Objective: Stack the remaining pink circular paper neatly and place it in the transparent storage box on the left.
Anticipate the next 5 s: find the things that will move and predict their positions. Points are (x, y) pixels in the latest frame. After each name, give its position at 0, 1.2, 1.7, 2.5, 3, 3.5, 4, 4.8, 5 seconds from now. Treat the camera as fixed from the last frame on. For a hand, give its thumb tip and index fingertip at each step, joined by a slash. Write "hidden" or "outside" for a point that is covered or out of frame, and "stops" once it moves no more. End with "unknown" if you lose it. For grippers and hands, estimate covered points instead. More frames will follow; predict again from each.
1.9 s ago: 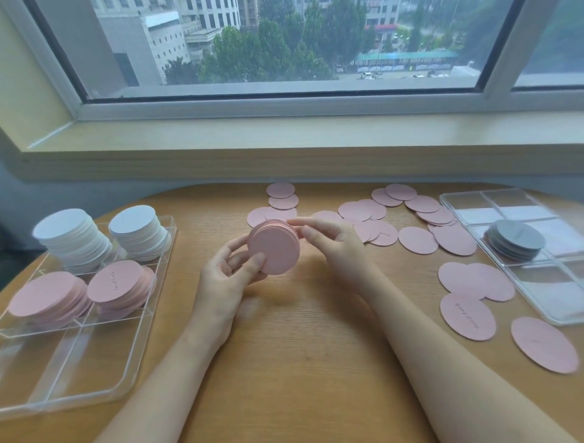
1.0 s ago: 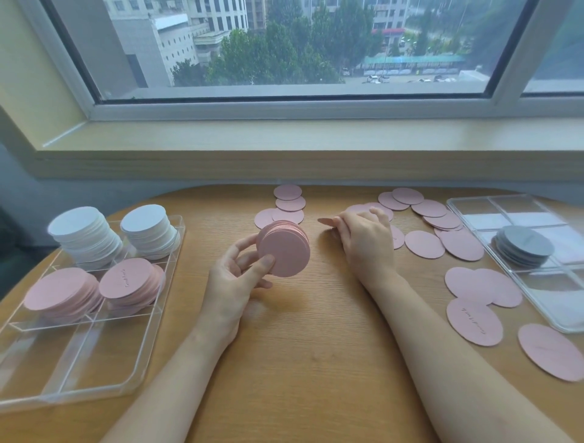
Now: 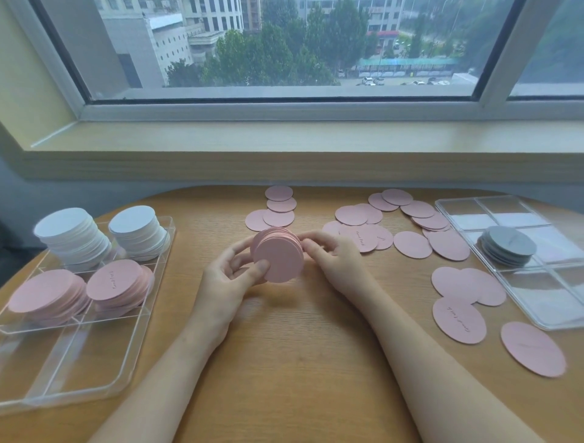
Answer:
stack of pink paper circles: (278, 256) (290, 262) (291, 263) (287, 262) (289, 263) (284, 259) (283, 260) (292, 266) (289, 265)
pink paper circle: (361, 238) (336, 245) hidden hidden hidden hidden hidden hidden hidden
pink paper circle: hidden hidden (359, 237) (348, 241) (314, 240) hidden hidden hidden hidden
pink paper circle: (337, 229) (337, 229) (337, 229) (337, 229) (337, 229) (337, 229) (333, 241) (312, 251) hidden
left hand: (270, 262)/(258, 239) (277, 272)/(273, 247) (279, 271)/(271, 247) (275, 269)/(264, 244) (278, 272)/(269, 245) (273, 267)/(263, 244) (271, 268)/(262, 244) (280, 274)/(269, 248) (279, 273)/(266, 251)
right hand: (308, 241)/(295, 240) (356, 229)/(348, 231) (316, 245)/(307, 243) (340, 244)/(349, 232) (333, 226)/(326, 230) (317, 241)/(306, 241) (333, 248)/(336, 239) (324, 236)/(321, 232) (308, 244)/(304, 243)

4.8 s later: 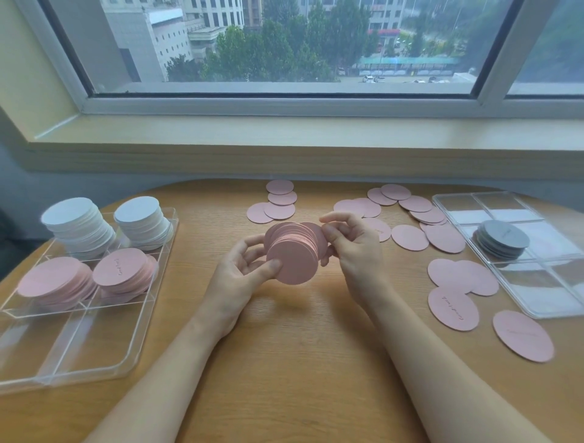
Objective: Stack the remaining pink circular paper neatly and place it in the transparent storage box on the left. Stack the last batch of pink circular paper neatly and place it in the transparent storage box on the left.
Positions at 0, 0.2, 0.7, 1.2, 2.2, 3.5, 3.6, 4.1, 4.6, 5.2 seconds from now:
stack of pink paper circles: (293, 255) (290, 254) (287, 252) (296, 261) (300, 267) outside outside outside outside outside
pink paper circle: (377, 230) (377, 230) (369, 232) (334, 238) hidden hidden hidden hidden hidden hidden
left hand: (281, 262)/(271, 238) (281, 260)/(268, 240) (277, 259)/(265, 238) (285, 272)/(274, 245) (298, 284)/(284, 236) outside/(12, 323) outside outside outside outside
right hand: (324, 226)/(321, 222) (309, 234)/(305, 234) (360, 238)/(368, 226) (350, 225)/(344, 234) (297, 289)/(301, 234) (6, 380)/(38, 290) outside/(21, 294) outside/(12, 300) outside/(13, 298) outside/(25, 304)

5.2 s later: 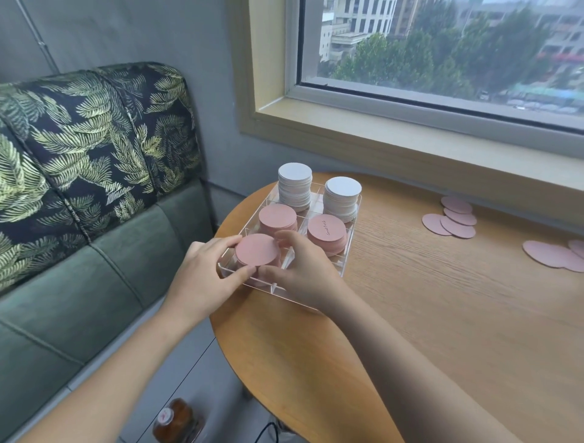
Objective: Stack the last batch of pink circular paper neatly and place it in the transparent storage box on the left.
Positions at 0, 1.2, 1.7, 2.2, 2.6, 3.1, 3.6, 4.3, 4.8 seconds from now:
stack of pink paper circles: (257, 255) (298, 267) hidden hidden hidden hidden hidden hidden hidden
left hand: (251, 264)/(243, 235) (471, 306)/(463, 289) outside outside outside outside outside outside outside
right hand: (257, 268)/(275, 232) (480, 302)/(478, 291) outside outside outside outside outside outside outside

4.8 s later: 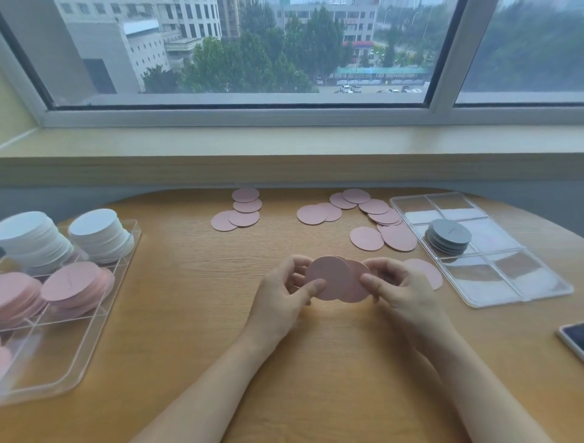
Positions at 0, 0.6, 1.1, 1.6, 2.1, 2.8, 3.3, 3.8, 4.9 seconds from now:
pink paper circle with lettering: (328, 278) (320, 274) (319, 274) (323, 275) (317, 272) (307, 264) (312, 269) stops
pink paper circle: (423, 274) (417, 274) (372, 277) (371, 286) (335, 277) hidden hidden hidden hidden
pink paper circle: (367, 238) (367, 238) (367, 238) (367, 238) (367, 238) (356, 254) (346, 265) hidden hidden
pink paper circle: (400, 237) (400, 237) (400, 237) (400, 237) (400, 237) (400, 237) (400, 237) (397, 237) (324, 262)
left hand: (325, 282)/(317, 269) (320, 276)/(309, 263) (317, 275)/(307, 263) (320, 277)/(310, 263) (316, 274)/(306, 258) (307, 267)/(304, 263) (313, 275)/(306, 268) (312, 273)/(301, 263) (311, 272)/(300, 262)
right hand: (361, 279)/(358, 269) (398, 278)/(402, 265) (369, 286)/(375, 262) (373, 282)/(374, 257) (344, 269)/(331, 269) (352, 263)/(355, 252) (360, 253)/(353, 252) (381, 252)/(392, 232) (349, 251)/(338, 253)

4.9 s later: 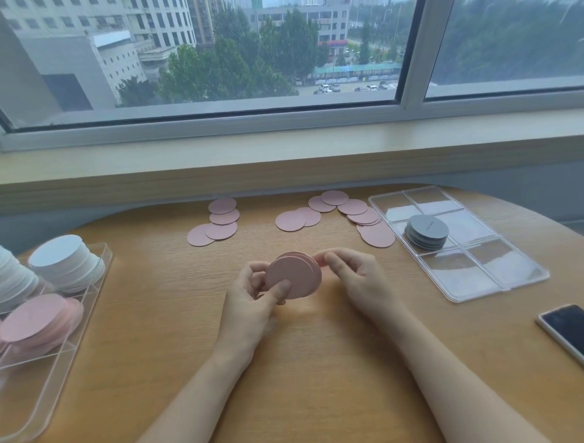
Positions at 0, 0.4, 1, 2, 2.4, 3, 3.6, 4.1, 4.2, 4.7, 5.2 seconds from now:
pink paper circle with lettering: (291, 277) (288, 276) (288, 277) (253, 291) (180, 294) outside outside outside stops
pink paper circle: (378, 235) (372, 238) (325, 265) hidden hidden hidden hidden hidden hidden hidden hidden
left hand: (289, 283)/(277, 273) (286, 282)/(274, 272) (286, 283)/(273, 273) (232, 295)/(231, 260) (151, 299)/(160, 277) outside outside outside outside outside (157, 260)/(160, 252)
right hand: (327, 258)/(316, 260) (362, 252)/(371, 243) (344, 249)/(341, 252) (275, 297)/(259, 258) (194, 331)/(187, 268) outside outside outside outside outside (180, 251)/(175, 249)

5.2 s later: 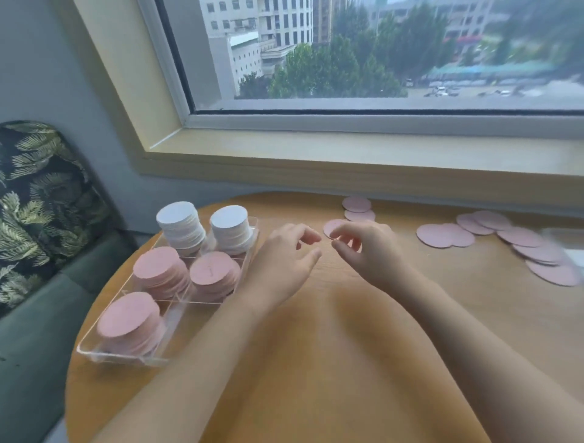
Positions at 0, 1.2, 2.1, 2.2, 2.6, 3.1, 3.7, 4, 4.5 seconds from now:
pink paper circle: (336, 228) (349, 235) (347, 230) (346, 230) (331, 219) (333, 220) (335, 221) (334, 220) (360, 230)
pink paper circle: (360, 216) (360, 216) (360, 216) (360, 216) (360, 216) (360, 217) (339, 216) hidden hidden
pink paper circle: (357, 204) (357, 204) (357, 204) (357, 204) (357, 204) (357, 204) (357, 210) (361, 220) (376, 229)
left hand: (319, 247)/(321, 240) (351, 237)/(338, 219) (335, 233)/(338, 225) (337, 233)/(338, 222) (321, 224)/(320, 217) (323, 224)/(321, 217) (325, 226)/(319, 219) (325, 225)/(319, 219) (351, 236)/(349, 232)
right hand: (335, 243)/(330, 240) (368, 224)/(370, 229) (371, 216)/(370, 215) (365, 217)/(362, 215) (351, 228)/(363, 220) (358, 219)/(362, 224) (353, 217)/(355, 202) (350, 222)/(358, 213) (393, 218)/(383, 226)

